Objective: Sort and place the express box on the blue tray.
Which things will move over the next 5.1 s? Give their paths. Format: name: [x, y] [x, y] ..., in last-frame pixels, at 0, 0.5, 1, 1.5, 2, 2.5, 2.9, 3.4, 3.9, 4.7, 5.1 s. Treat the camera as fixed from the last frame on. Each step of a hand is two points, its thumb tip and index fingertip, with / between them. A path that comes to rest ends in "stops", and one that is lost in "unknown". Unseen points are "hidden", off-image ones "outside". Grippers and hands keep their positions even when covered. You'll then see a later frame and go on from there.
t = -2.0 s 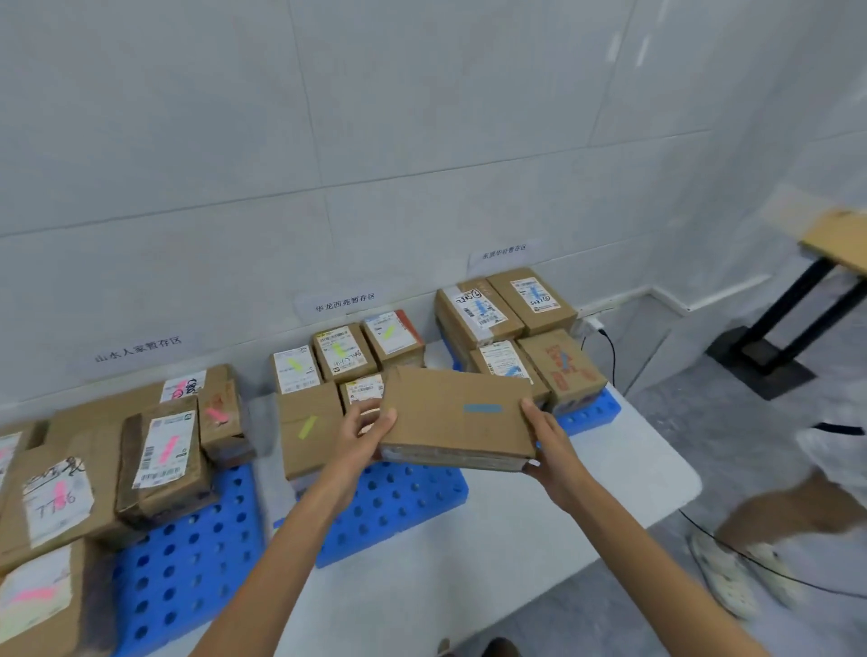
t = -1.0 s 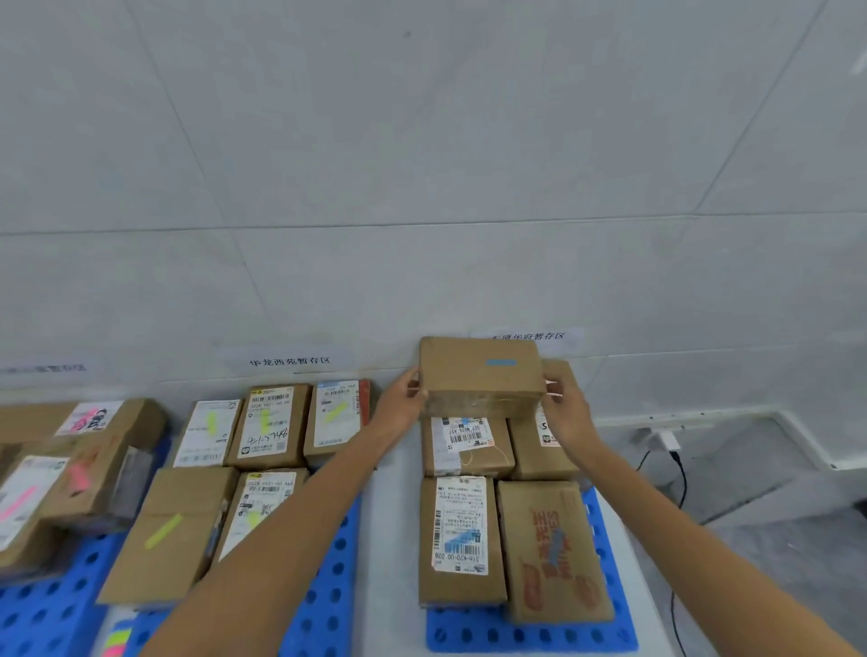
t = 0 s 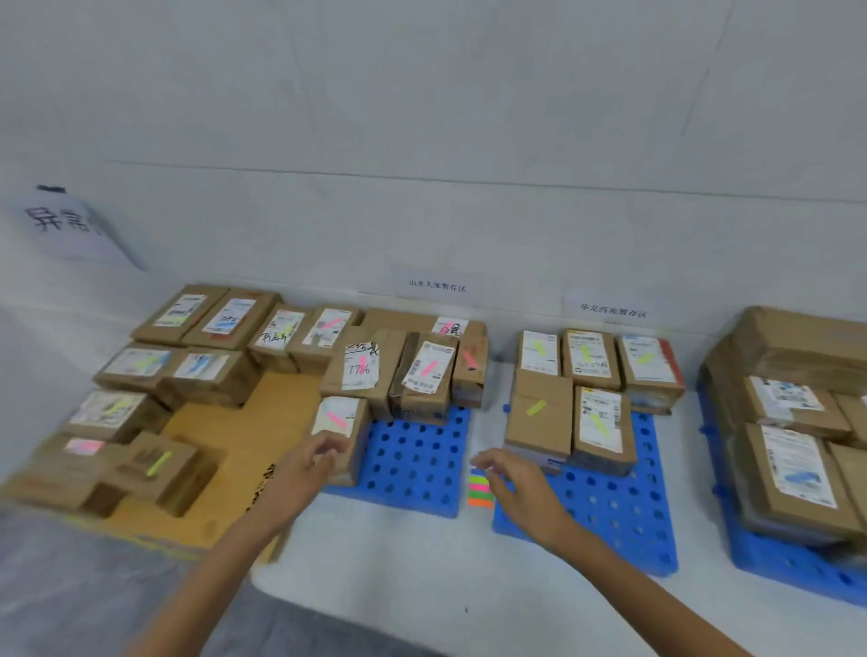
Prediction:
small printed cardboard box with yellow-green sticker: [158, 470] [158, 470] [158, 470] [139, 495] [175, 401] [338, 355] [518, 399] [642, 430] [640, 442] [614, 423] [614, 423]
left hand: [344, 445]/[353, 448] [157, 502]/[173, 492] [67, 516]/[76, 497] [98, 485]/[100, 482] [109, 401]/[100, 398] [279, 343]/[276, 327] [442, 388]/[445, 382] [514, 435]/[513, 419] [502, 454]/[524, 424] [343, 384]/[355, 369] [182, 371]/[187, 358]
right hand: [489, 472]/[471, 468] [362, 475]/[343, 487] [224, 439]/[200, 451] [144, 485]/[146, 460] [157, 398]/[158, 380] [306, 345]/[330, 325] [528, 404]/[526, 404] [668, 430]/[677, 431] [672, 443]/[666, 446] [442, 356]/[436, 357] [246, 355]/[242, 357]

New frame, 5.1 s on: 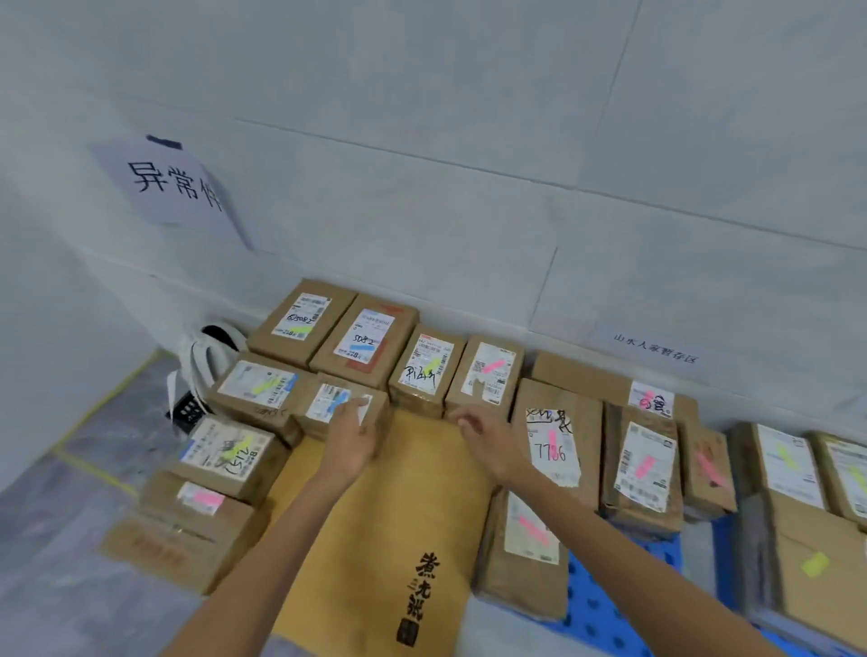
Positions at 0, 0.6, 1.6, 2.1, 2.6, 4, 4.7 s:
small box with two white labels and blue sticker: [339, 409] [339, 424] [720, 454] outside outside outside hidden
left hand: [368, 421]/[369, 402] [294, 408]/[284, 393] [703, 459]/[681, 454] outside outside outside [474, 587]/[495, 584]
right hand: [460, 422]/[449, 420] [354, 423]/[354, 411] [812, 484]/[853, 467] outside outside outside [704, 596]/[679, 604]

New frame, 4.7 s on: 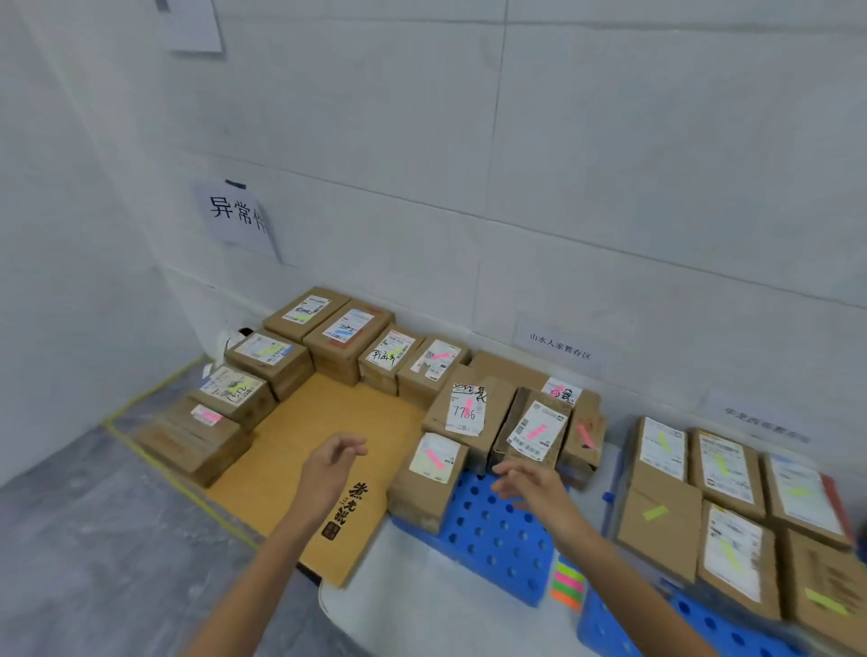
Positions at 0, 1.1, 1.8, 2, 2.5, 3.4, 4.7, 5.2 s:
box with torn white label and pink sticker: [433, 367] [427, 375] [425, 349] [432, 325] [501, 365] [479, 519] [472, 492] [472, 492]
small box with black handwriting and yellow sticker: [389, 356] [389, 356] [389, 356] [389, 356] [389, 356] [389, 356] [385, 361] [387, 389]
left hand: [354, 447]/[367, 447] [395, 345]/[405, 343] [392, 316]/[400, 306] [400, 289]/[404, 282] [470, 346]/[475, 321] [459, 498]/[470, 482] [352, 361]/[364, 349] [349, 370]/[351, 366]
right hand: [513, 472]/[494, 476] [435, 347]/[429, 343] [432, 319]/[437, 311] [443, 302]/[442, 290] [501, 356]/[508, 330] [497, 527]/[500, 498] [380, 362]/[386, 344] [378, 385]/[395, 373]

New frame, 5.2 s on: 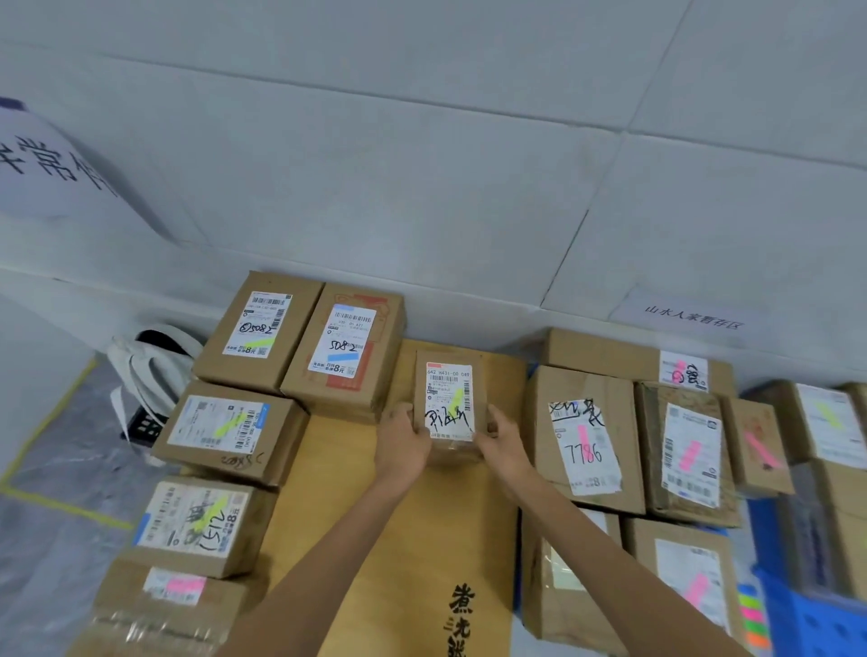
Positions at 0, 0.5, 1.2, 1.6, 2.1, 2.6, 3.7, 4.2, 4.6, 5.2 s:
small box with black handwriting and yellow sticker: [450, 404] [561, 383] outside outside outside [858, 646] hidden hidden hidden [798, 619]
red-printed box with 508-2 label and blue sticker: [344, 348] [344, 348] [344, 348] [344, 348] [344, 348] [344, 348] [344, 348] [368, 367] [401, 399] outside
left hand: [419, 427]/[418, 415] [577, 424]/[564, 402] outside outside outside outside [326, 438]/[333, 421] [324, 391]/[322, 389] [365, 420]/[361, 426] outside/[844, 538]
right hand: [470, 437]/[480, 404] [664, 446]/[665, 411] outside outside outside outside [470, 438]/[452, 429] [402, 387]/[414, 364] [443, 402]/[440, 383] outside

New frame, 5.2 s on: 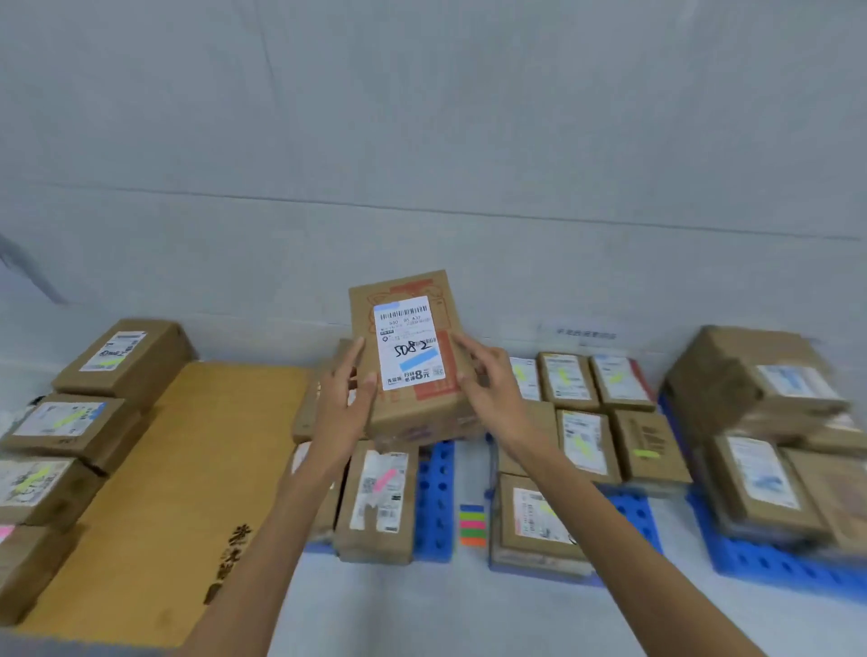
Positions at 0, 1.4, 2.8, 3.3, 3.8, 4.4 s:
red-printed box with 508-2 label and blue sticker: [413, 356] outside outside outside hidden hidden
left hand: [375, 369]/[362, 335] outside outside [837, 481]/[843, 483] [430, 459]/[432, 457] [90, 579]/[106, 568]
right hand: [461, 365]/[456, 328] outside outside outside [596, 447]/[578, 453] [320, 473]/[295, 493]

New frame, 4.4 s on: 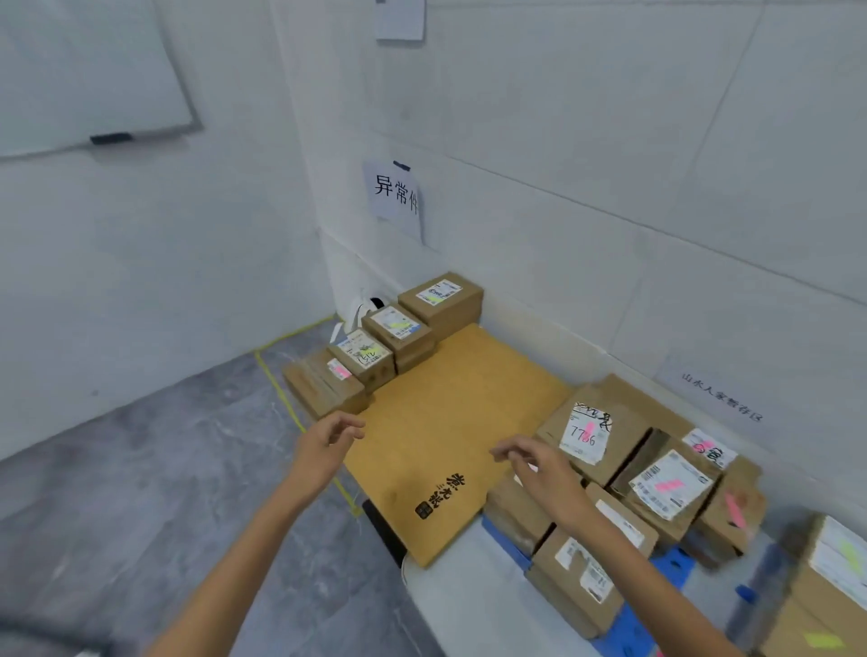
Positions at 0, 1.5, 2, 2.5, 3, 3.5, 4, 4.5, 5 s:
taped box with red lettering and pink sticker: [325, 383] [283, 373] [429, 335] [586, 414] [609, 415] [634, 416] stops
small box marked 1512 with yellow sticker: [363, 356] [363, 356] [363, 356] [363, 356] [363, 356] [363, 356] [357, 372] [375, 369] [513, 384]
left hand: [352, 430]/[364, 429] [248, 335]/[241, 323] [389, 298]/[391, 283] [561, 374]/[568, 362] [575, 386]/[588, 366] [403, 321]/[414, 314] [334, 348]/[331, 342] [347, 338]/[354, 326] [490, 355]/[485, 325]
right hand: [512, 455]/[490, 457] [284, 363]/[280, 344] [418, 330]/[423, 310] [594, 416]/[601, 396] [622, 428]/[630, 406] [441, 366]/[432, 360] [352, 352]/[372, 347] [372, 359]/[391, 355] [520, 398]/[530, 398]

